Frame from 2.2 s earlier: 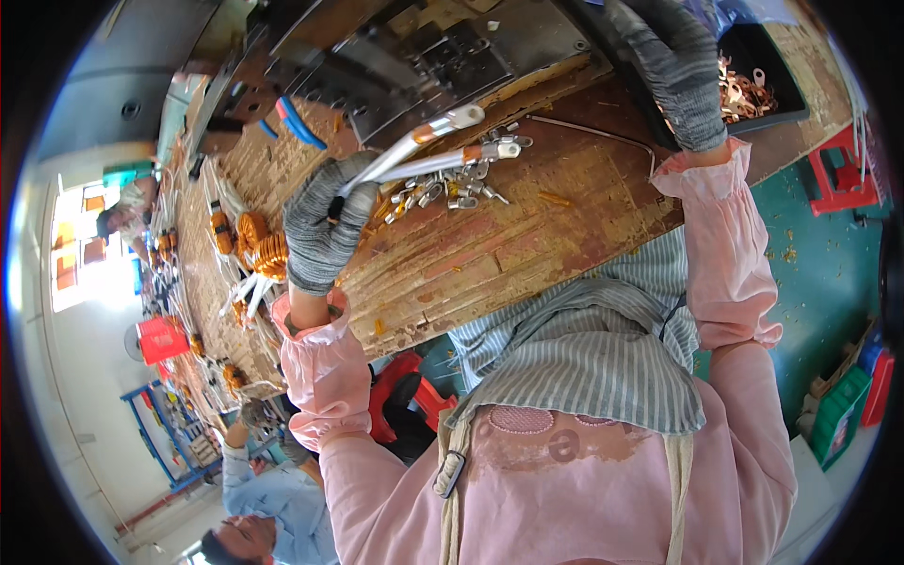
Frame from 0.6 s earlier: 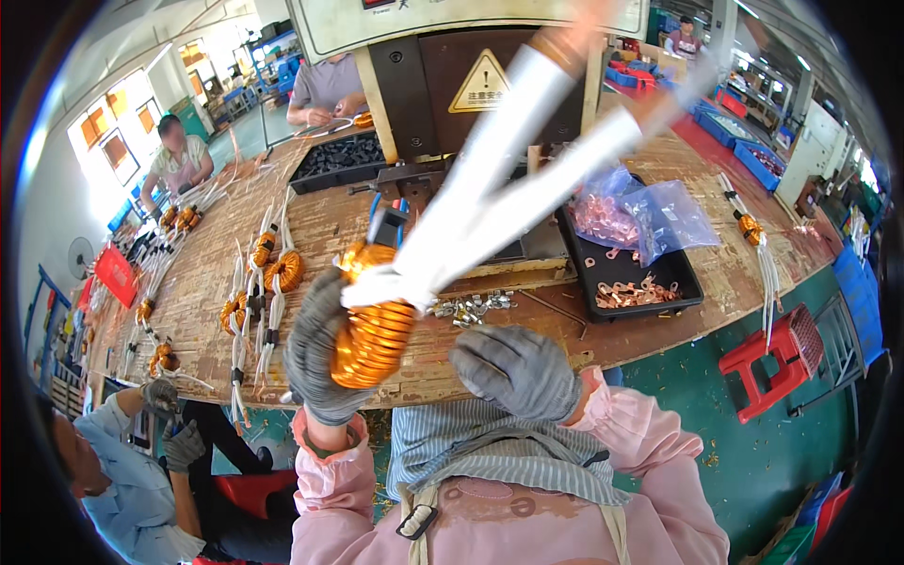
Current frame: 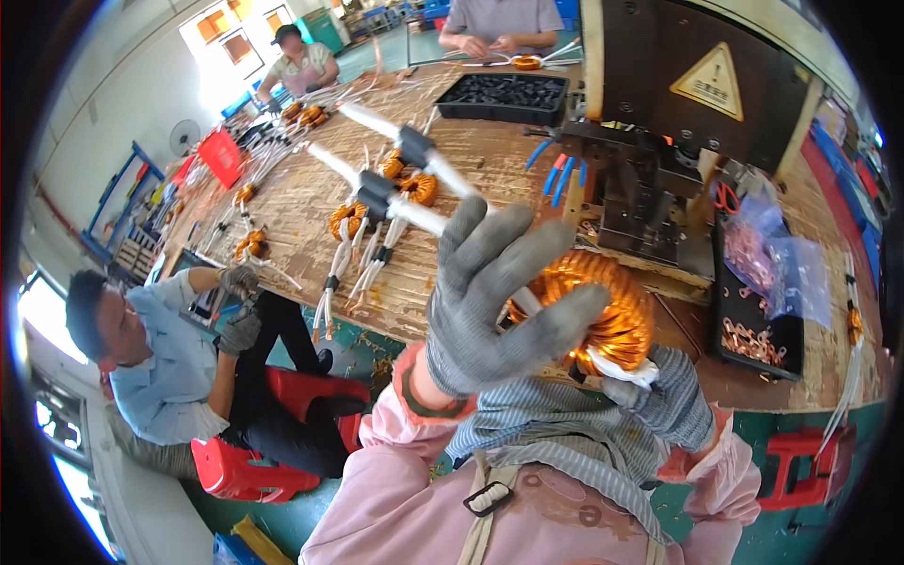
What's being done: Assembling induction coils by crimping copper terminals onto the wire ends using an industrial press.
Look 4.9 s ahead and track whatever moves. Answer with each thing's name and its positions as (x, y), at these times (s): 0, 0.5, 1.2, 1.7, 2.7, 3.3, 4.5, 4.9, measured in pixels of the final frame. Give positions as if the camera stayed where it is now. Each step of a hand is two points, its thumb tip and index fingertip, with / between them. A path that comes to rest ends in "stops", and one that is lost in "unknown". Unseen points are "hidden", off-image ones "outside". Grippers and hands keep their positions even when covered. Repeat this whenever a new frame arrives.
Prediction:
copper toroidal coil with white leads: (588, 311) (545, 338) (520, 239) (534, 210) (496, 203) (492, 202) stops
copper ring terminal: hidden hidden hidden hidden hidden (701, 299) (667, 281) (665, 274)
left hand: (570, 319)/(575, 305) (526, 400)/(569, 333) (485, 278)/(514, 243) (456, 246)/(513, 206) (469, 231)/(500, 205) (461, 233)/(496, 205) stops
right hand: (608, 392)/(606, 358) (578, 403)/(570, 367) (639, 334)/(648, 326) (651, 346)/(653, 347) (728, 326)/(736, 320) (713, 292)/(710, 286) (685, 290)/(683, 284) (681, 279)/(678, 272)

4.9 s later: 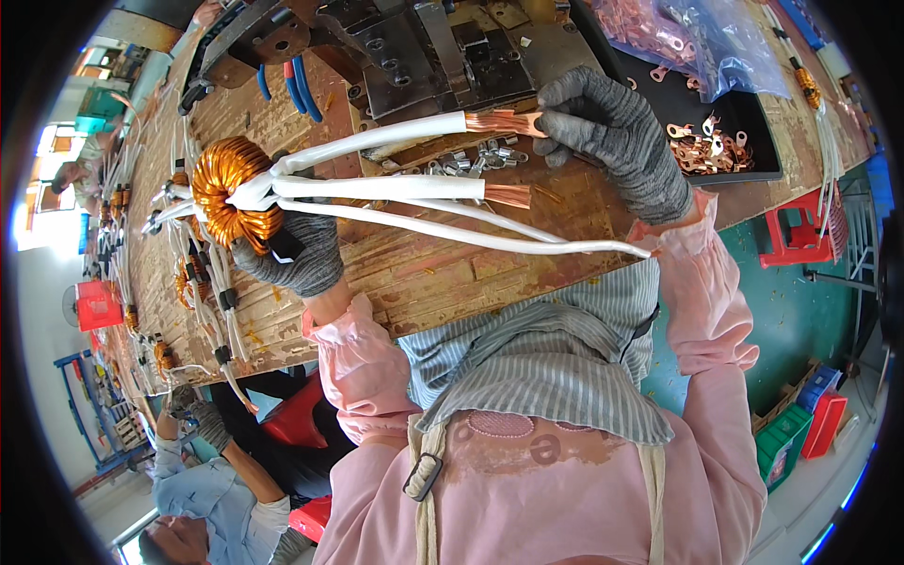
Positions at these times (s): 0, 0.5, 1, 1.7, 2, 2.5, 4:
copper toroidal coil with white leads: (236, 194) (219, 207) (232, 196) (216, 206) (219, 207) (217, 208) (238, 201)
copper ring terminal: (525, 124) (482, 86) (483, 68) (473, 56) (452, 71) (450, 70) (467, 291)
left hand: (232, 265)/(246, 182) (224, 263)/(233, 193) (225, 263)/(225, 192) (220, 268)/(223, 191) (224, 260)/(225, 192) (220, 260)/(221, 194) (232, 299)/(247, 198)
right hand: (557, 122)/(548, 108) (523, 78)/(509, 68) (501, 59)/(487, 49) (502, 38)/(489, 40) (533, 12)/(526, 22) outside (488, 208)/(496, 191)

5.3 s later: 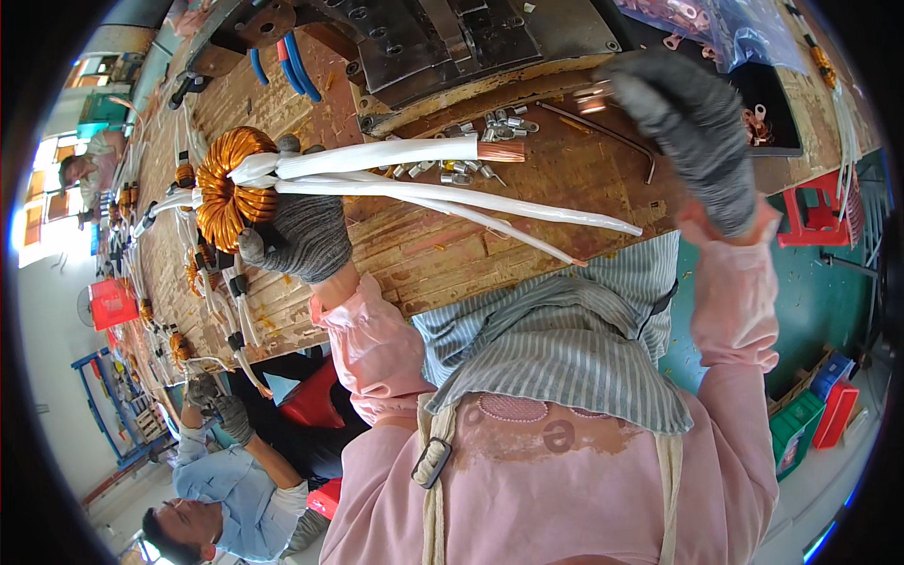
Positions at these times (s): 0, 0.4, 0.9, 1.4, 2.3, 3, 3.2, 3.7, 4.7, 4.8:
copper toroidal coil with white leads: (237, 186) (236, 190) (237, 191) (224, 196) (210, 198) (212, 199) (208, 203) (217, 200) (220, 187) (222, 185)
copper ring terminal: hidden hidden hidden (480, 206) (445, 156) (444, 156) (442, 157) (450, 161) (475, 207) (475, 197)
copper ring terminal: (593, 99) (520, 126) (513, 131) (507, 107) (465, 30) (452, 43) (450, 42) (455, 41) (508, 99) (517, 93)
left hand: (241, 246)/(250, 159) (243, 242)/(249, 158) (241, 241)/(250, 160) (237, 240)/(237, 163) (227, 215)/(229, 154) (227, 212)/(229, 157) (225, 215)/(228, 158) (230, 223)/(234, 159) (237, 234)/(241, 156) (236, 227)/(241, 153)
right hand: (629, 94)/(616, 66) (549, 136)/(541, 110) (541, 130)/(530, 103) (540, 108)/(520, 88) (500, 24)/(481, 17) outside outside outside (527, 83)/(521, 74) (528, 71)/(520, 72)

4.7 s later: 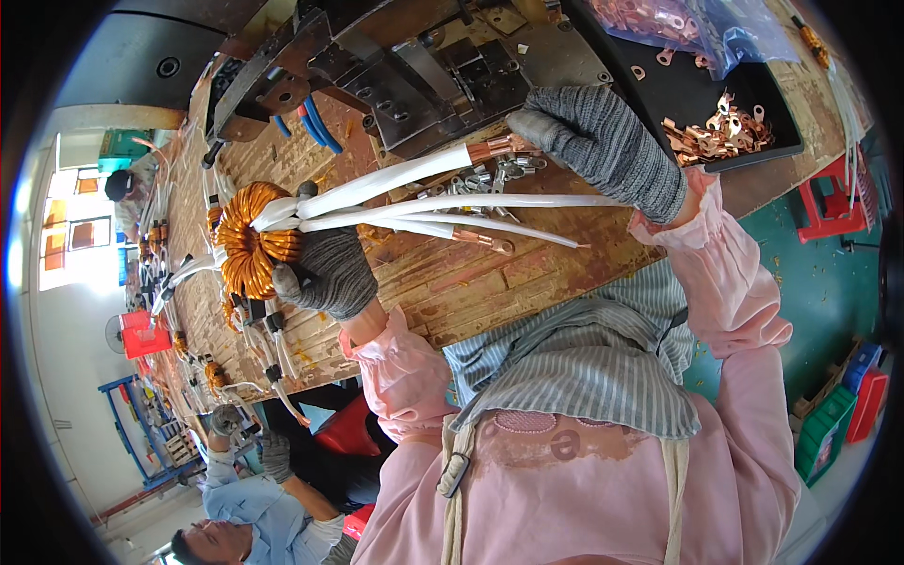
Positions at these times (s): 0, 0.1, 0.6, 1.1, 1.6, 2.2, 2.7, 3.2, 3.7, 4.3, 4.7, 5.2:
copper toroidal coil with white leads: (258, 239) (260, 236) (254, 238) (256, 238) (257, 239) (257, 242) (250, 287) (279, 352) (451, 326) (826, 89) (813, 82) (817, 85)
copper ring terminal: (492, 243) (491, 234) (484, 196) (474, 193) (473, 192) (474, 195) (528, 283) (569, 290) hidden hidden hidden hidden
copper ring terminal: (508, 144) (516, 137) (486, 112) (464, 93) (457, 83) (454, 84) (574, 337) (603, 366) hidden hidden hidden hidden
left hand: (275, 277)/(273, 205) (274, 271)/(272, 202) (263, 266)/(264, 200) (259, 264)/(264, 200) (263, 258)/(270, 199) (263, 262)/(270, 201) (281, 345)/(265, 248) (291, 396)/(266, 288) (506, 502)/(497, 304) (523, 273)/(493, 222) (428, 278)/(414, 253) (257, 251)/(233, 248)
right hand: (521, 130)/(517, 119) (521, 118)/(517, 117) (583, 33)/(576, 44) (585, 40)/(577, 41) (588, 42)/(578, 42) (587, 43)/(578, 42) (561, 188)/(548, 171) (573, 306)/(567, 299) (571, 373)/(557, 283) (824, 129)/(828, 128) (823, 103)/(827, 86) (805, 199)/(804, 186)

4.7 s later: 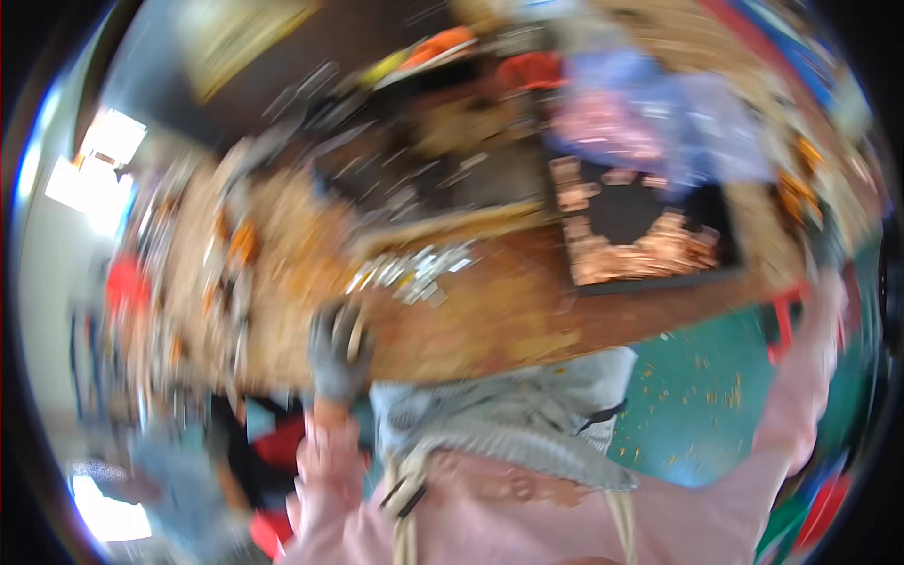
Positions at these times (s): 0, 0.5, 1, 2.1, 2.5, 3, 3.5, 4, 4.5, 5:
copper toroidal coil with white leads: (243, 242) (242, 250) (280, 253) (297, 268) stops
copper toroidal coil with white leads: (215, 297) (215, 297) (215, 297) (215, 297) (219, 299) (196, 345) (258, 502) (267, 477) (317, 437) (315, 436)
left hand: (363, 333)/(355, 310) (244, 264)/(225, 253) (290, 273)/(274, 253) (221, 283)/(200, 277) (217, 293)/(210, 300) (203, 340)/(188, 344) (273, 486)/(256, 488) (280, 496)/(249, 508) (353, 487)/(354, 416) (317, 461)/(308, 401)
right hand: (802, 216)/(811, 197) (749, 319)/(752, 306) (690, 316)/(694, 303) (586, 309)/(587, 301) (582, 307)/(585, 298) (565, 312)/(566, 304) (340, 499)/(300, 500) (353, 466)/(330, 421) (372, 484)/(348, 446) (489, 420)/(488, 402)

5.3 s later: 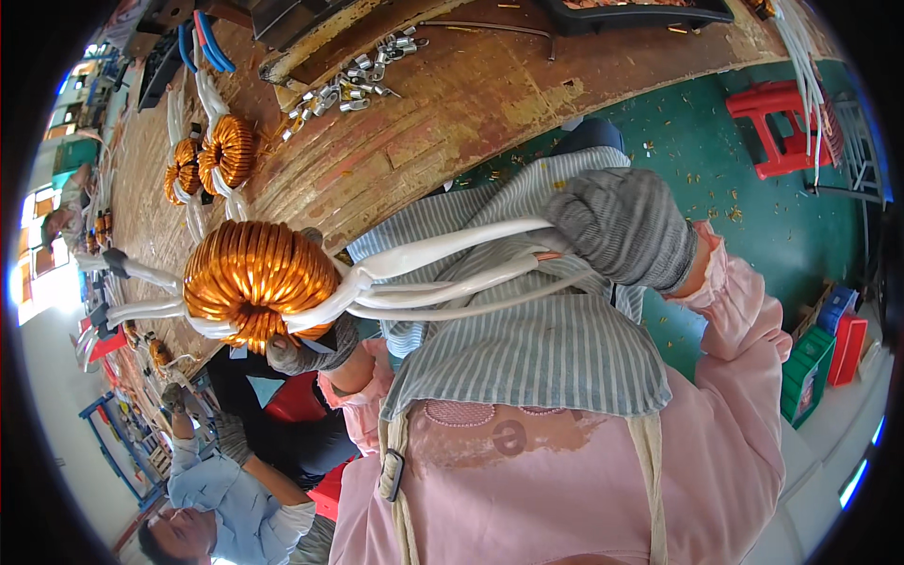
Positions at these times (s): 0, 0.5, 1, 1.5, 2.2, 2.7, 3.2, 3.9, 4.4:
copper toroidal coil with white leads: (261, 285) (266, 266) (151, 177) (179, 155) (187, 152) (192, 151) (169, 162) (173, 151) (168, 162)
copper ring terminal: hidden hidden hidden hidden hidden hidden hidden (396, 43) (384, 58)
left hand: (276, 369)/(236, 288) (286, 352)/(242, 265) (167, 234)/(152, 174) (183, 207)/(177, 152) unknown
right hand: (550, 243)/(543, 211) (588, 189)/(596, 185) outside (578, 0)/outside outside outside outside (437, 41)/(408, 24) (424, 55)/(394, 35)

